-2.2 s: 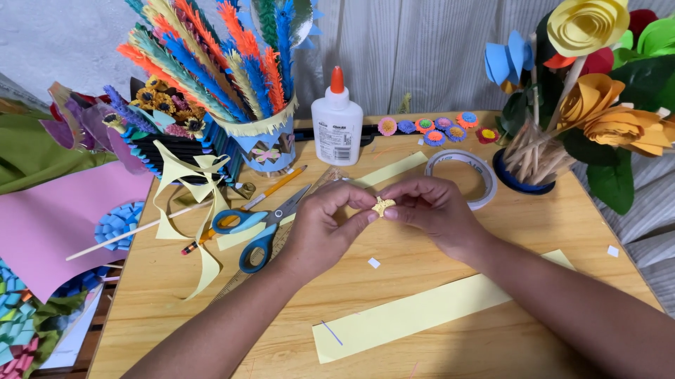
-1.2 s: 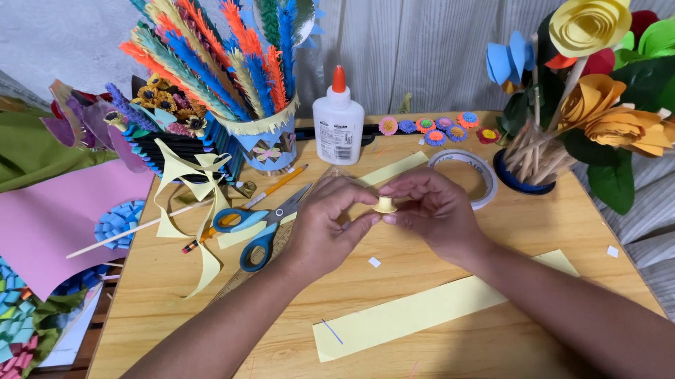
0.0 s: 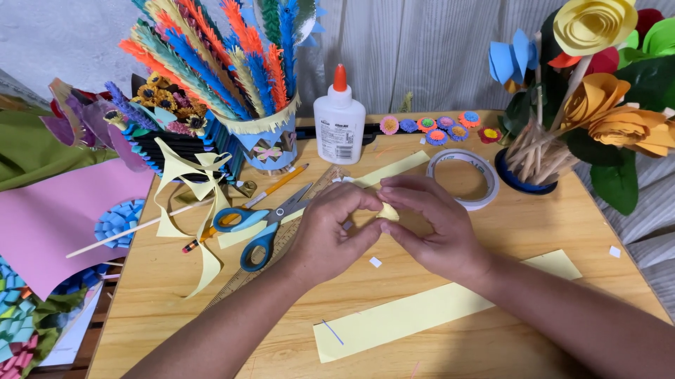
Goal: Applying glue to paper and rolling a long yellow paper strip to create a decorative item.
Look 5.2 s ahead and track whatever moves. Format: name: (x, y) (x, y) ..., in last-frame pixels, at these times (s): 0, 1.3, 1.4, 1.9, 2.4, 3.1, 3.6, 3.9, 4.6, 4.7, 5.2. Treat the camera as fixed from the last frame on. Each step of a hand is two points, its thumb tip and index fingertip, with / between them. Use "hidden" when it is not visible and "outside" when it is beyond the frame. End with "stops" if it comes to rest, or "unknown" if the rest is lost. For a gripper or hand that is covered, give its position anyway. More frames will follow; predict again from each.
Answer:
left hand: (380, 222)/(383, 210) (377, 212)/(379, 207) (377, 212)/(381, 204) (377, 211)/(372, 198) (380, 212)/(372, 194) (379, 216)/(380, 199) (371, 209)/(373, 200) (373, 209)/(375, 204) (376, 212)/(372, 193) stops
right hand: (386, 224)/(385, 189) (388, 216)/(385, 185) (387, 213)/(383, 186) (393, 208)/(382, 195) (389, 211)/(382, 194) (385, 212)/(384, 183) (391, 215)/(386, 191) (390, 213)/(384, 189) (391, 211)/(393, 190) (390, 209)/(393, 195) (388, 215)/(389, 197)

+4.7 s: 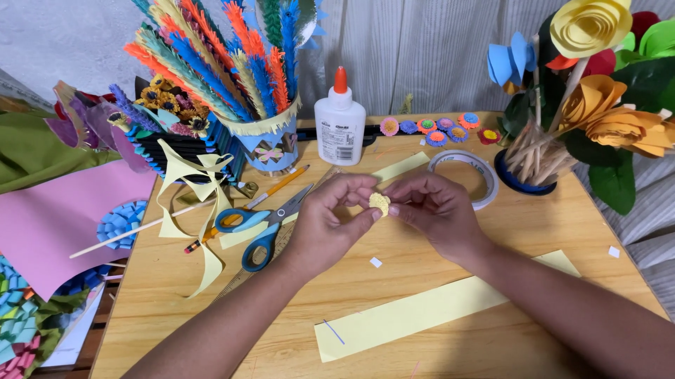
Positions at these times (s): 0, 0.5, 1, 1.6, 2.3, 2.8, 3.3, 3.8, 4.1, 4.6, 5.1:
left hand: (377, 214)/(375, 188) (380, 213)/(375, 192) (378, 209)/(378, 196) (382, 215)/(381, 201) (378, 213)/(374, 204) (376, 205)/(378, 198) (378, 208)/(378, 200) stops

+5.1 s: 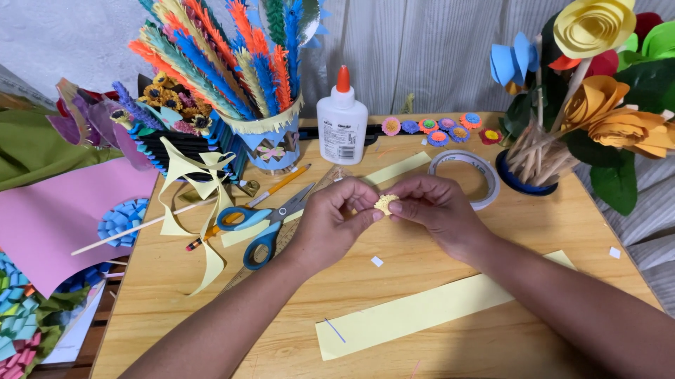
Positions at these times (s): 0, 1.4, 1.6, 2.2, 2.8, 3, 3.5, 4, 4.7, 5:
small yellow fringed paper flower: (385, 203) (403, 151) (406, 145) stops
wide yellow paper strip with a blue line: (450, 301) (450, 301) (450, 301) (450, 301) (450, 301) (450, 301) (450, 301) (450, 301) (423, 241) (415, 237)
left hand: (383, 214)/(379, 204) (376, 217)/(379, 200) (374, 217)/(378, 198) (374, 217)/(379, 201) (375, 217)/(379, 203) (374, 215)/(379, 202) (373, 213)/(380, 204) (340, 181)/(350, 174) (379, 227)/(381, 214) (364, 243)/(368, 214)
right hand: (389, 208)/(387, 195) (405, 146)/(401, 133) (414, 135)/(404, 128) (426, 149)/(399, 145) (423, 164)/(400, 148) (427, 158)/(403, 139) (468, 218)/(462, 205) (430, 213)/(422, 201) (408, 250)/(394, 235) (399, 243)/(395, 222)

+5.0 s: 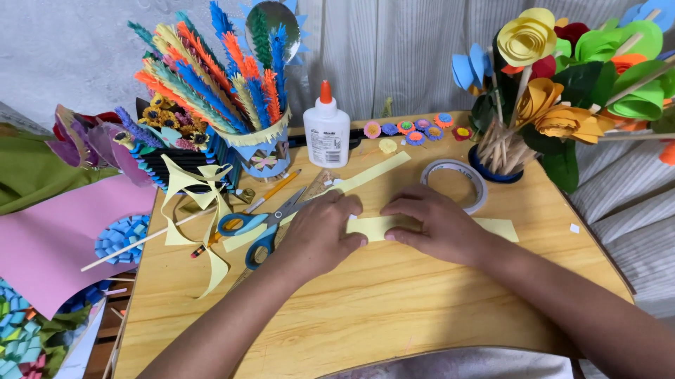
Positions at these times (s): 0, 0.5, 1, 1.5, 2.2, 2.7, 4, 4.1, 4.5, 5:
left hand: (356, 236)/(357, 210) (362, 240)/(361, 225) (346, 230)/(353, 224) (346, 225)/(353, 220) (345, 233)/(351, 221) (342, 220)/(347, 217) (333, 209)/(342, 215) (331, 210)/(341, 218) (331, 213)/(335, 221) (332, 215)/(334, 220)
right hand: (387, 234)/(382, 216) (389, 236)/(388, 222) (436, 218)/(432, 226) (430, 223)/(420, 220) (404, 224)/(397, 216) (412, 223)/(393, 216) (414, 224)/(395, 219) (415, 224)/(394, 221) (416, 226)/(391, 226) (418, 226)/(387, 229)

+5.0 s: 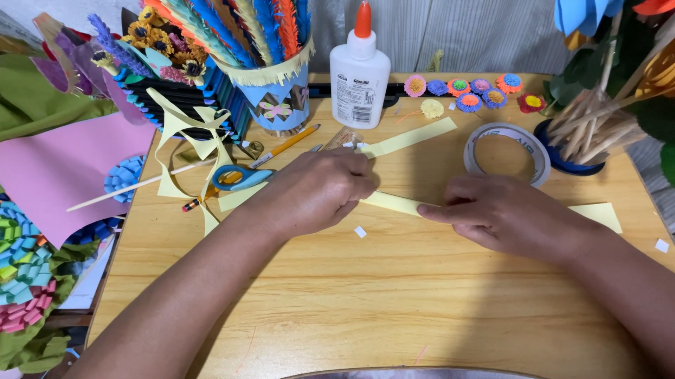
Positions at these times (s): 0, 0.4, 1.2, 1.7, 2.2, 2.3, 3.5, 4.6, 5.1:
left hand: (351, 188)/(353, 194) (355, 187)/(356, 196) (365, 190)/(354, 198) (358, 187)/(350, 198) (331, 186)/(363, 196) (332, 187)/(363, 196) (350, 216)/(369, 197) (343, 217)/(370, 193) (350, 222)/(389, 184)
right hand: (455, 213)/(416, 213) (450, 218)/(423, 211) (456, 217)/(417, 214) (452, 219)/(417, 216) (453, 218)/(415, 215) (452, 219)/(416, 214) (459, 213)/(432, 209) (464, 216)/(432, 218) (464, 218)/(436, 218)

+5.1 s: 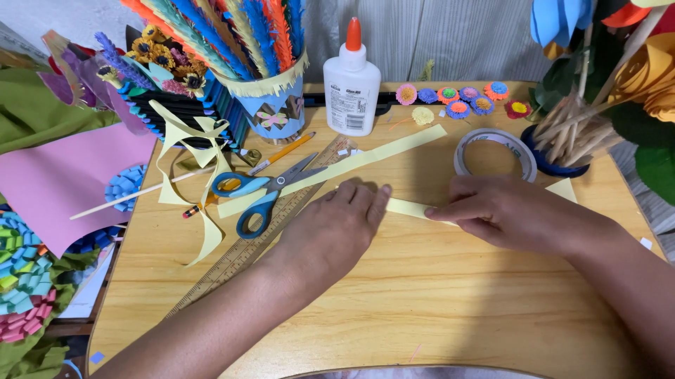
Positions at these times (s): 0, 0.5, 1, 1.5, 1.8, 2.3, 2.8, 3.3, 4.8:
left hand: (347, 224)/(384, 187) (354, 233)/(407, 206) (342, 183)/(349, 169) (358, 213)/(346, 197) (366, 209)/(377, 201) (360, 216)/(373, 208) (355, 218)/(377, 200) (355, 217)/(378, 198) (362, 214)/(367, 211)
right hand: (457, 218)/(430, 218) (457, 219)/(428, 220) (457, 216)/(426, 216) (445, 215)/(418, 205) (431, 215)/(415, 205) (444, 215)/(433, 218) (451, 220)/(424, 217) (449, 225)/(427, 218) (461, 226)/(437, 222)

